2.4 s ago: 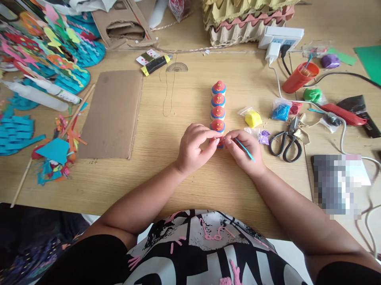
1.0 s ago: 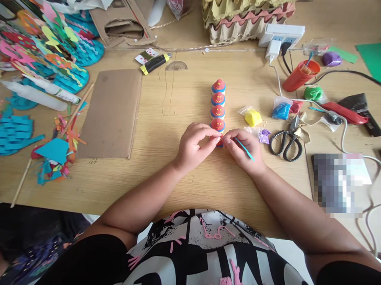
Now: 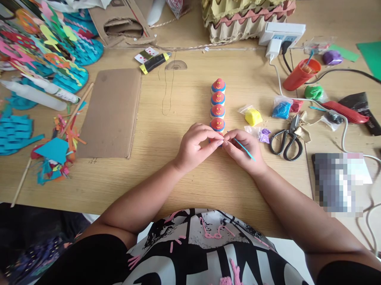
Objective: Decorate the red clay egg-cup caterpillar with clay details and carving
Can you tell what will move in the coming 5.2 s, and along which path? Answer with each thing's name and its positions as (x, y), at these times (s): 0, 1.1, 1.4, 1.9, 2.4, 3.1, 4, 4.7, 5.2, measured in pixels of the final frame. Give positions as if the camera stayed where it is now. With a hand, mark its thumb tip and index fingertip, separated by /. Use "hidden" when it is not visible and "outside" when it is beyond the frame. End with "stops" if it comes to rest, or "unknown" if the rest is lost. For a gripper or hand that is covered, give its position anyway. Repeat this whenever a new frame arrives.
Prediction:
teal plastic sculpting tool: (245, 149) (255, 143) (248, 145) (279, 137) (277, 137) (247, 147) (253, 147) (256, 145) (253, 143)
left hand: (223, 140)/(222, 142) (219, 134)/(216, 136) (219, 133)/(215, 135) (217, 131)/(215, 133) (218, 131)/(215, 134) (220, 136)/(219, 137) (216, 129)/(215, 131) (211, 125)/(209, 128) (214, 127)/(210, 129)
right hand: (218, 146)/(223, 145) (236, 128)/(237, 137) (236, 133)/(236, 137) (262, 134)/(270, 137) (268, 135)/(268, 136) (222, 139)/(220, 142) (233, 132)/(232, 141) (235, 129)/(233, 141) (228, 132)/(234, 136)

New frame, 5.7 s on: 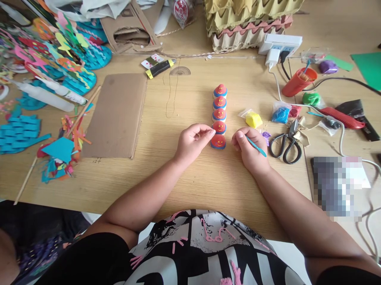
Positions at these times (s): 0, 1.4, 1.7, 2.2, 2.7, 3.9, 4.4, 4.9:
red and blue clay egg-cup caterpillar: (220, 115) (220, 115) (220, 115) (220, 115) (220, 115) (217, 123) stops
teal plastic sculpting tool: (256, 146) (264, 146) (264, 146) (260, 145) (256, 142) (241, 148) (238, 154) (239, 152)
left hand: (218, 130)/(213, 133) (223, 140)/(220, 141) (224, 140)/(220, 142) (220, 136)/(217, 140) (212, 128)/(210, 135) (215, 127)/(216, 132) stops
right hand: (235, 131)/(235, 141) (244, 127)/(237, 138) (244, 127)/(237, 139) (238, 128)/(236, 138) (235, 130)/(236, 135) (218, 140)/(222, 141) (215, 144)/(221, 146) (216, 144)/(222, 146)

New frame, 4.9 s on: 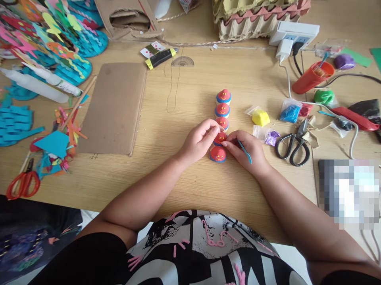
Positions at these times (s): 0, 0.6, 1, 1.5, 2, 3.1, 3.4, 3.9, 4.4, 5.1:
teal plastic sculpting tool: (245, 152) (244, 154) (244, 152) (248, 149) (250, 147) (247, 148) (247, 147) (252, 145) (251, 146) (249, 147)
left hand: (222, 126)/(221, 133) (223, 128)/(222, 135) (223, 128)/(222, 136) (223, 128)/(221, 135) (224, 129)/(220, 135) (224, 134)/(221, 137) (224, 136)/(222, 137) (217, 134)/(217, 135) (214, 140)/(212, 142) (218, 143)/(212, 146)
right hand: (220, 143)/(226, 145) (219, 144)/(227, 148) (218, 145)/(229, 148) (223, 142)/(231, 145) (228, 138)/(231, 140) (222, 148)/(229, 143) (222, 147)/(229, 143) (229, 138)/(233, 140) (230, 138)/(231, 141) (228, 139)/(230, 143)

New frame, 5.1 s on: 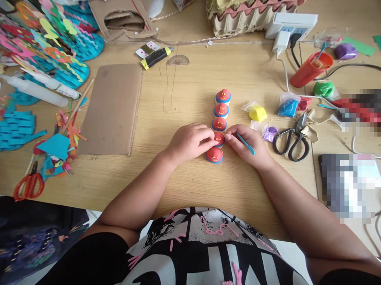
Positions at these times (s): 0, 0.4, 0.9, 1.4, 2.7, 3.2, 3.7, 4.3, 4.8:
red and blue clay egg-cup caterpillar: (219, 124) (219, 124) (220, 124) (219, 124) (220, 124) (223, 117) stops
teal plastic sculpting tool: (245, 143) (245, 144) (246, 144) (245, 144) (245, 143) (253, 139) (259, 130) (255, 129) (252, 127)
left hand: (215, 140)/(209, 143) (216, 141)/(207, 143) (213, 139)/(210, 136) (213, 136)/(211, 136) (207, 134)/(210, 128) (218, 125)/(211, 124) (216, 124)/(214, 121) (218, 124)/(216, 123) (220, 126)/(218, 124)
right hand: (223, 136)/(226, 140) (223, 136)/(227, 140) (224, 135)/(227, 140) (224, 135)/(226, 140) (227, 136)/(232, 135) (231, 127)/(236, 130) (236, 128)/(240, 129) (231, 129)/(233, 132) (230, 130)/(234, 130)

